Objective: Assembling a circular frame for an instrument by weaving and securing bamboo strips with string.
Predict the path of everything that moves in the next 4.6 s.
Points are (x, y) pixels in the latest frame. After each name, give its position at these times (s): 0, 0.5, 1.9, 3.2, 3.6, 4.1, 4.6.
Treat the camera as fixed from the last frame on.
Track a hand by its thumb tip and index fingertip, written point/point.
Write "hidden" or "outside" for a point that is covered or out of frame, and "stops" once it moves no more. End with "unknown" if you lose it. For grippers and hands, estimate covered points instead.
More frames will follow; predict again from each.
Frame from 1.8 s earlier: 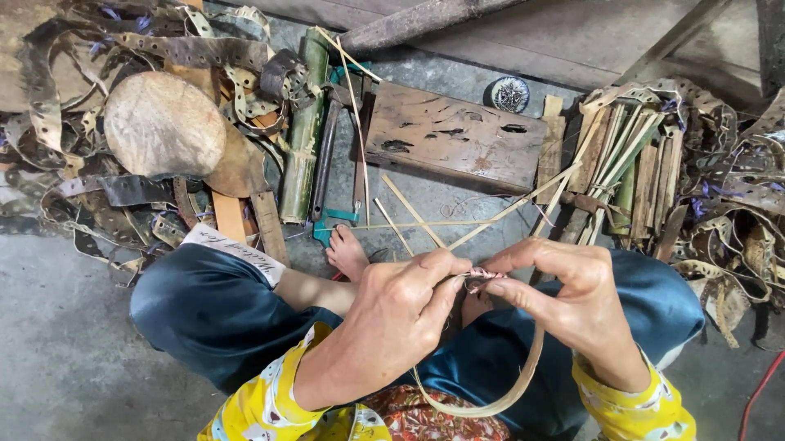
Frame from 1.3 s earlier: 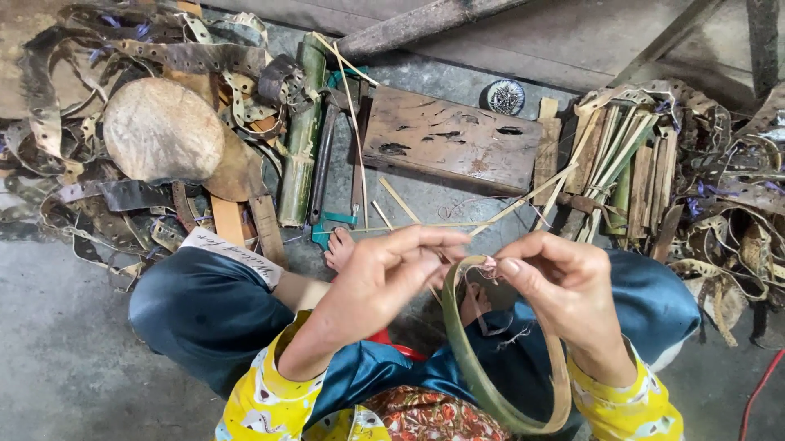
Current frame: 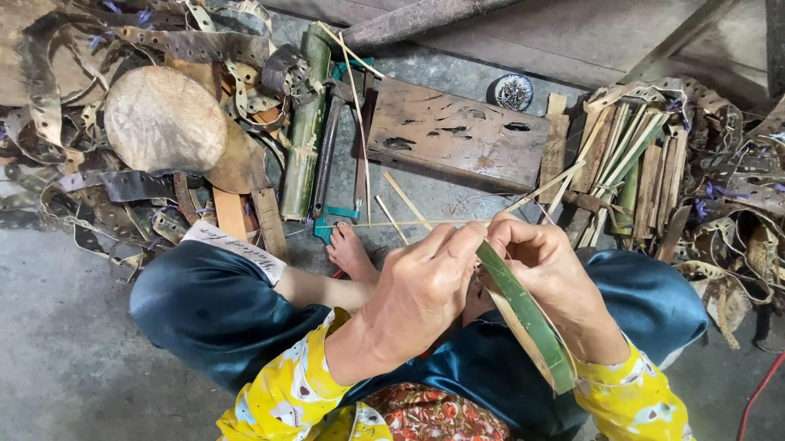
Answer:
bamboo hoop tied with pink string: (520, 311) (526, 309) (496, 342) (474, 303) (468, 318) (472, 277) (471, 280)
left hand: (466, 259)/(485, 222) (469, 263)/(480, 224) (457, 272)/(472, 252) (477, 302)/(485, 241) (475, 289)/(487, 266) (462, 253)/(469, 232) (441, 239)/(431, 276)
right hand: (484, 266)/(493, 265) (475, 261)/(489, 265) (479, 274)/(492, 278) (499, 281)/(492, 261) (497, 283)/(492, 271) (515, 251)/(486, 253) (530, 246)/(514, 276)

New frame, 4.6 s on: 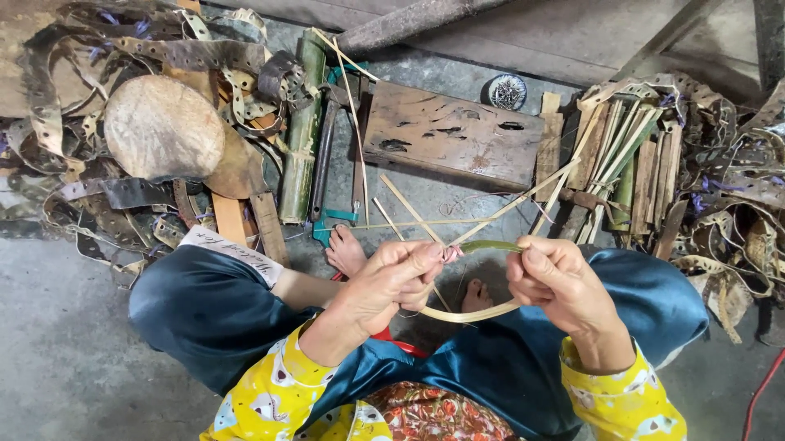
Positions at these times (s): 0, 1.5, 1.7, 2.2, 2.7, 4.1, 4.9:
bamboo hoop tied with pink string: (469, 281) (507, 266) (521, 291) (509, 290) (502, 283) (361, 78) (274, 67)
left hand: (438, 240)/(429, 278) (435, 231)/(491, 241) (456, 260)/(451, 314) (438, 259)/(433, 314) (438, 253)/(434, 303) (322, 69)/(351, 71) (217, 60)/(245, 60)
right hand: (526, 246)/(512, 276) (594, 247)/(562, 274) (623, 245)/(586, 288) (630, 251)/(551, 262) (567, 256)/(560, 287) (586, 179)/(562, 167) (482, 235)/(483, 236)

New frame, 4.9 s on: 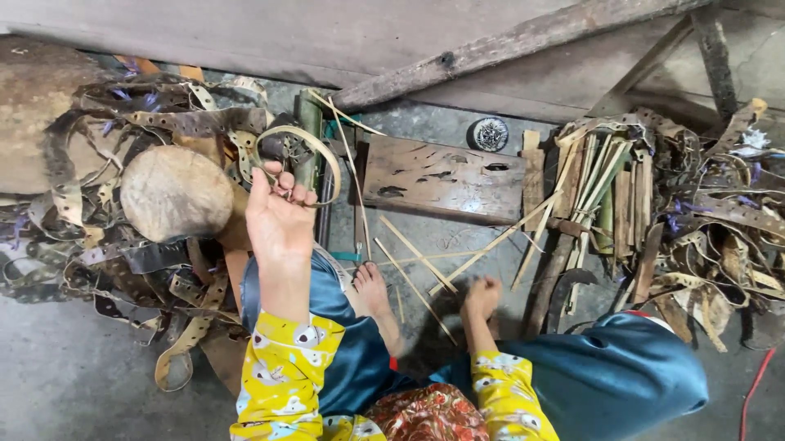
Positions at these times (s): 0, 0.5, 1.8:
bamboo hoop tied with pink string: (296, 167) (339, 167) (409, 161)
long thin bamboo strip: (493, 245) (493, 245) (509, 249)
left hand: (250, 167)/(272, 163) (300, 162)/(317, 164) (376, 143)/(390, 146)

